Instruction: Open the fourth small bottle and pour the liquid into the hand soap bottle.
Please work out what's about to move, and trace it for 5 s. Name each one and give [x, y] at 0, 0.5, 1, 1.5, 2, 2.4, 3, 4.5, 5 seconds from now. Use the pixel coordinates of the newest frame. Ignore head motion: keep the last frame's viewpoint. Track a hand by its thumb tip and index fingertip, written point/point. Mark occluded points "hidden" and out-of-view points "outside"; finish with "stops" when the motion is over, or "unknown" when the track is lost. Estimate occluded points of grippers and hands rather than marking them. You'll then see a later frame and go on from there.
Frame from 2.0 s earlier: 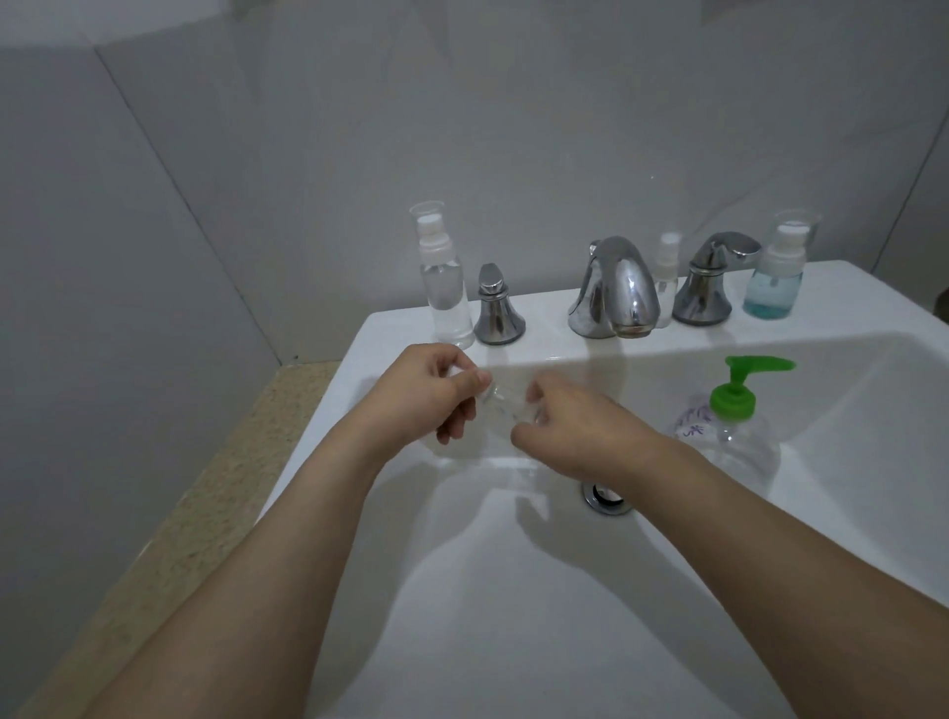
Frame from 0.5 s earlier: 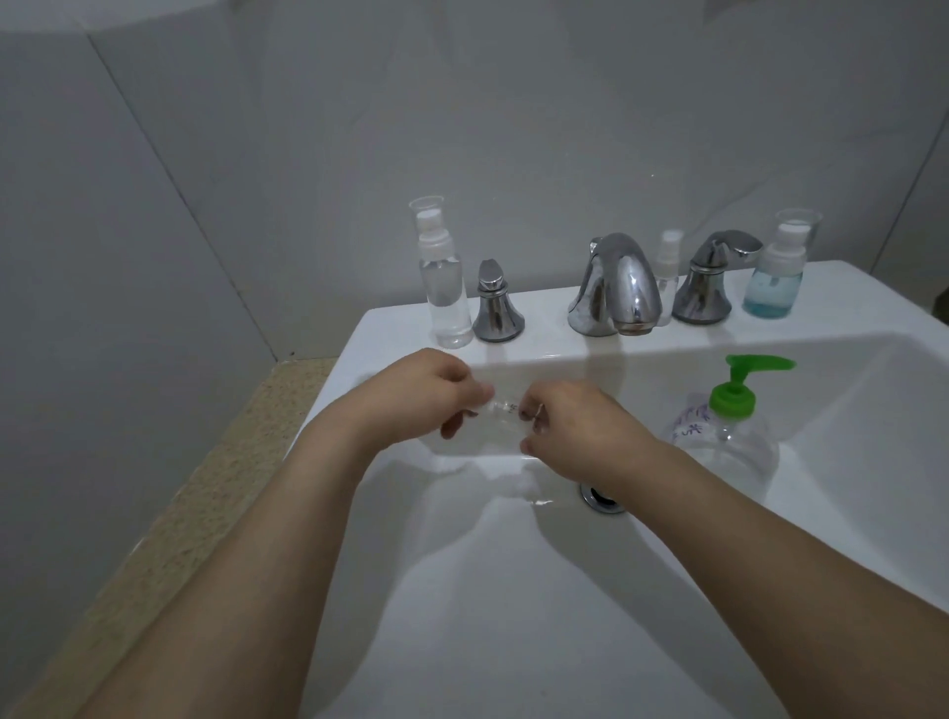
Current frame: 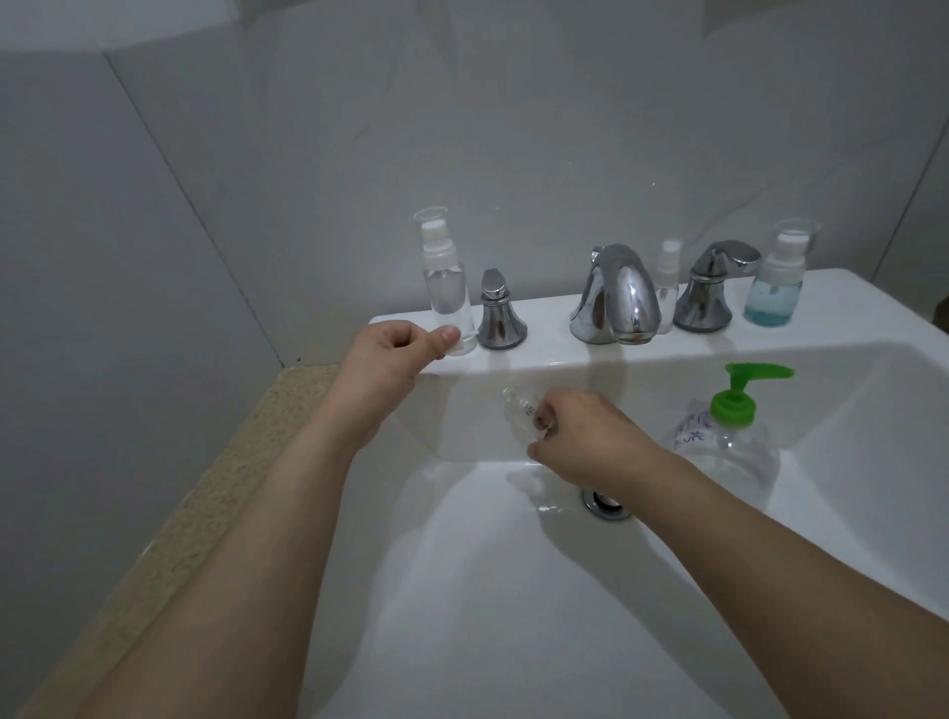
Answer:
small clear bottle: [526, 414] [520, 416] [522, 421] [588, 453] [836, 427] [826, 401] [800, 401] [811, 398] [804, 413]
small white spray cap: [444, 362] [403, 315] [416, 330] stops
hand soap bottle with green pump: [730, 445] [730, 445] [730, 445] [730, 445] [730, 445] [741, 461] [738, 458] [732, 468] [721, 475]
left hand: [458, 321]/[434, 359] [418, 320]/[416, 345] [428, 348]/[408, 377] [438, 373]/[458, 392] [722, 331]/[704, 404] [736, 357]/[735, 392] [741, 363]/[729, 394] [755, 299]/[710, 386] [748, 331]/[706, 381]
right hand: [537, 443]/[539, 429] [523, 447]/[527, 431] [527, 453]/[523, 435] [620, 501]/[599, 497] [848, 465]/[850, 460] [843, 431]/[828, 422] [801, 426]/[804, 422] [801, 425]/[845, 429] [807, 441]/[830, 451]

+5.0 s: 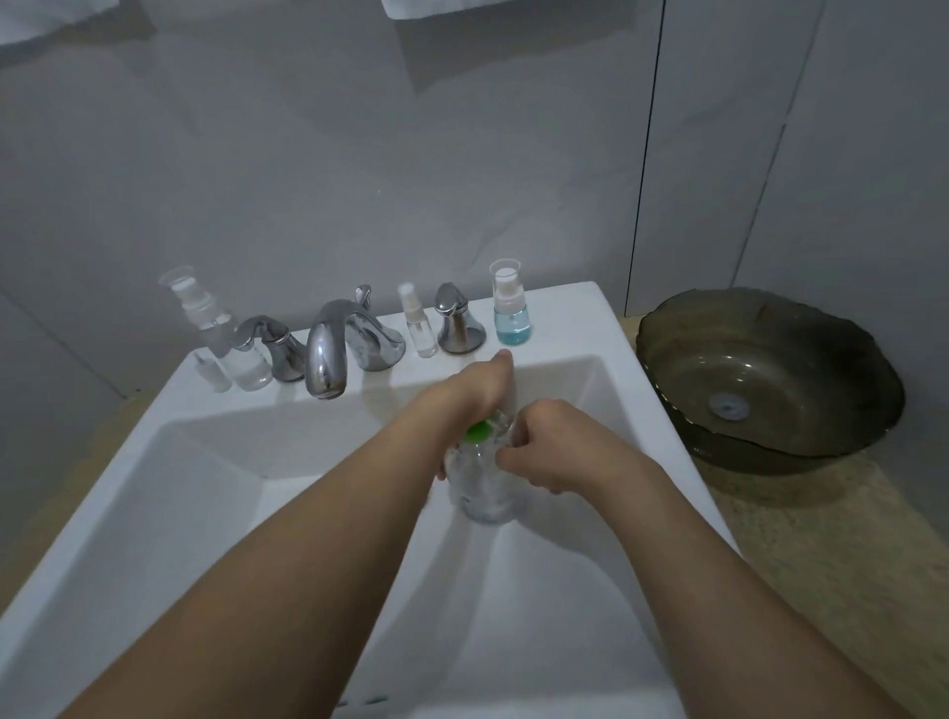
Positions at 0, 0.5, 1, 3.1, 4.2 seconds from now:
left hand: [493, 351]/[483, 389] [498, 345]/[498, 409] [491, 368]/[500, 393] [520, 365]/[520, 390] [536, 366]/[506, 397]
right hand: [508, 450]/[521, 457] [500, 441]/[519, 443] [510, 446]/[529, 449] [505, 437]/[528, 438] [502, 433]/[525, 428]

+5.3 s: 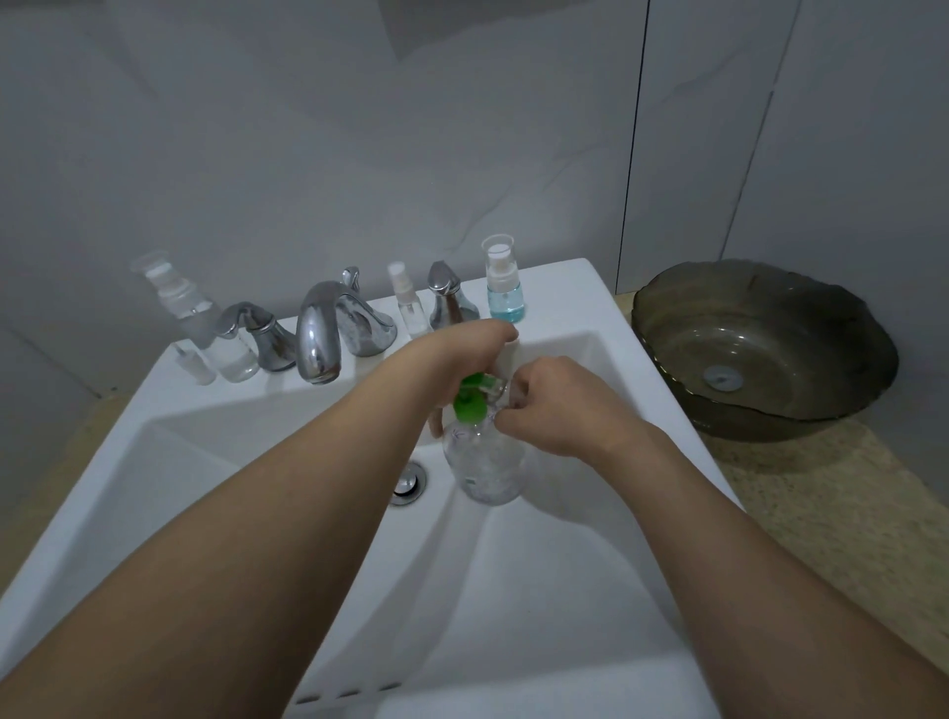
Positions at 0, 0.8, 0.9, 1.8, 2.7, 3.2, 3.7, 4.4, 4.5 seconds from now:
left hand: [511, 334]/[495, 368] [498, 337]/[489, 369] [486, 343]/[478, 372] [475, 339]/[473, 396] [488, 337]/[476, 385] [483, 337]/[474, 394] [476, 345]/[479, 395] stops

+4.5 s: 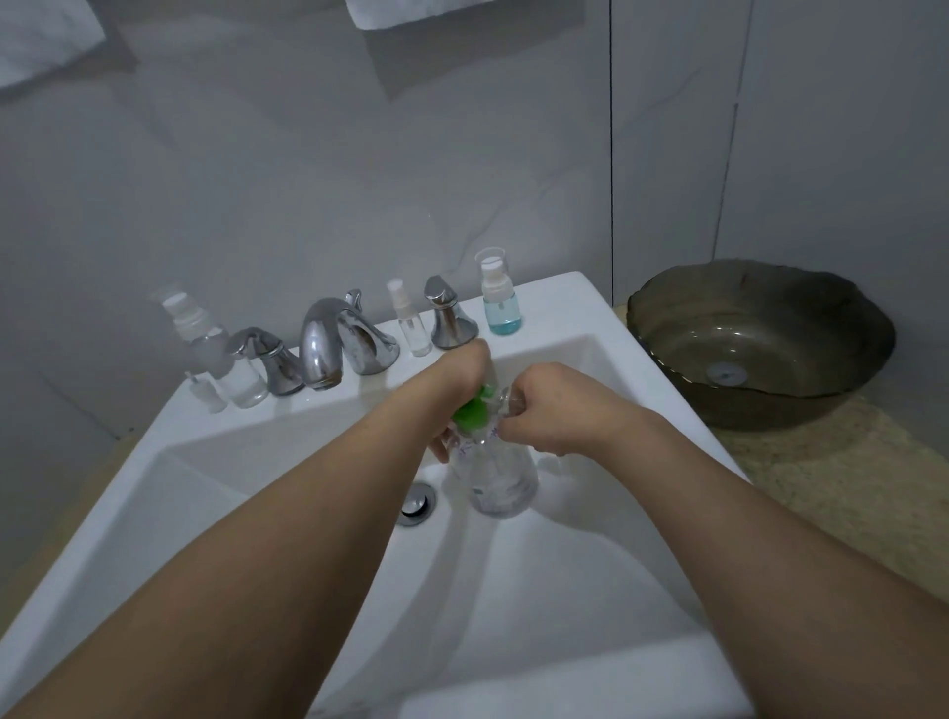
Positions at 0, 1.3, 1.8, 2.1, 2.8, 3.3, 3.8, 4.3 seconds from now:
right hand: [504, 422]/[529, 430] [509, 438]/[511, 428] [509, 445]/[531, 435] [507, 447]/[523, 440] [511, 441]/[524, 439] [501, 440]/[512, 440] [506, 435]/[524, 434] [502, 439]/[522, 434]

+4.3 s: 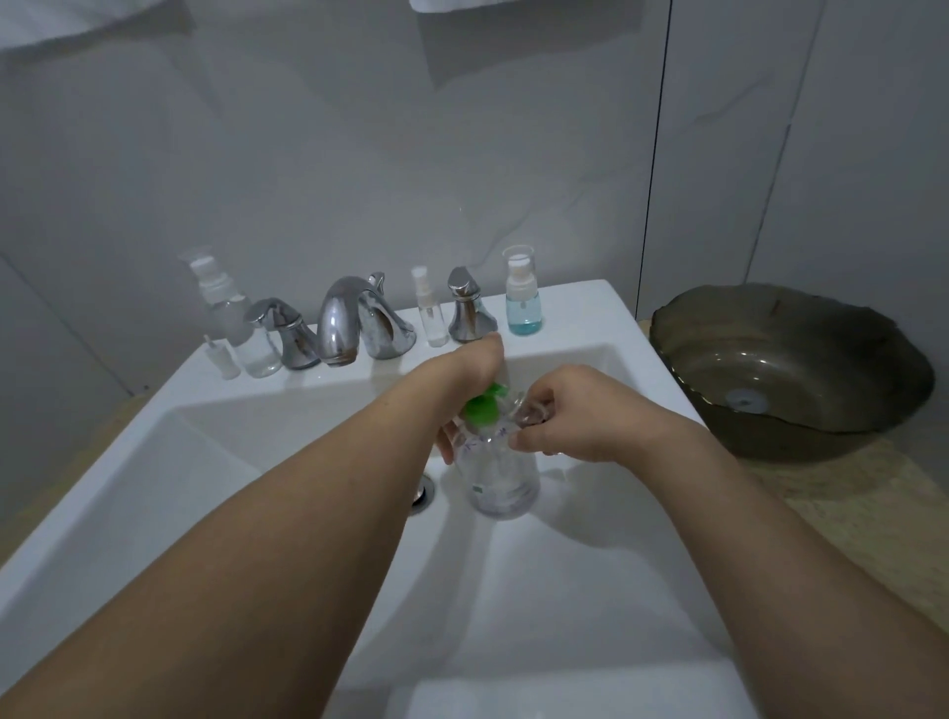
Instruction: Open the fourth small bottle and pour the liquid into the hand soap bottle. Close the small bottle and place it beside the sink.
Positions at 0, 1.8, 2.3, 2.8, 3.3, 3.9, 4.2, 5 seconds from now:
left hand: [493, 341]/[485, 406] [473, 342]/[474, 379] [501, 350]/[489, 401] [486, 326]/[477, 377] [487, 328]/[482, 376] [492, 323]/[481, 387] [485, 351]/[483, 390] [492, 327]/[491, 373]

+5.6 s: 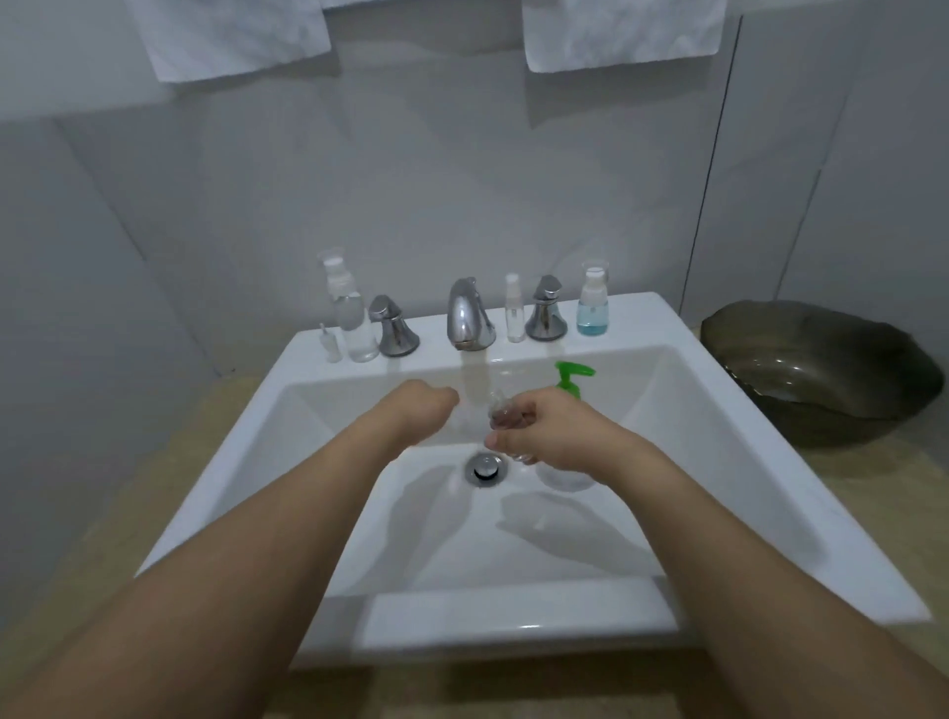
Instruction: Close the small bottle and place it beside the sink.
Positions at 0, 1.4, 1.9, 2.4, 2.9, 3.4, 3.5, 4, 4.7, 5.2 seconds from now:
small clear bottle: [509, 417] [377, 403] [397, 403] [400, 406] [398, 407] [397, 405] [399, 406] [398, 407] [395, 412] [385, 399]
small white spray cap: [329, 345] [330, 344] [308, 337] [370, 382] [377, 392] [380, 393] [381, 394] [382, 396] [379, 401] [364, 386]
left hand: [450, 394]/[441, 416] [339, 351]/[303, 327] [311, 331]/[300, 333] [368, 360]/[357, 374] [372, 381]/[370, 389] [383, 379]/[378, 392] [384, 379]/[378, 391] [378, 388]/[380, 394] [376, 395]/[381, 396] [361, 386]/[361, 388]
right hand: [483, 439]/[490, 433] [359, 416]/[373, 415] [383, 420]/[401, 423] [386, 421]/[399, 423] [380, 424]/[392, 422] [382, 423]/[400, 427] [382, 422]/[399, 426] [383, 424]/[401, 429] [383, 429]/[402, 433] [372, 413]/[392, 386]

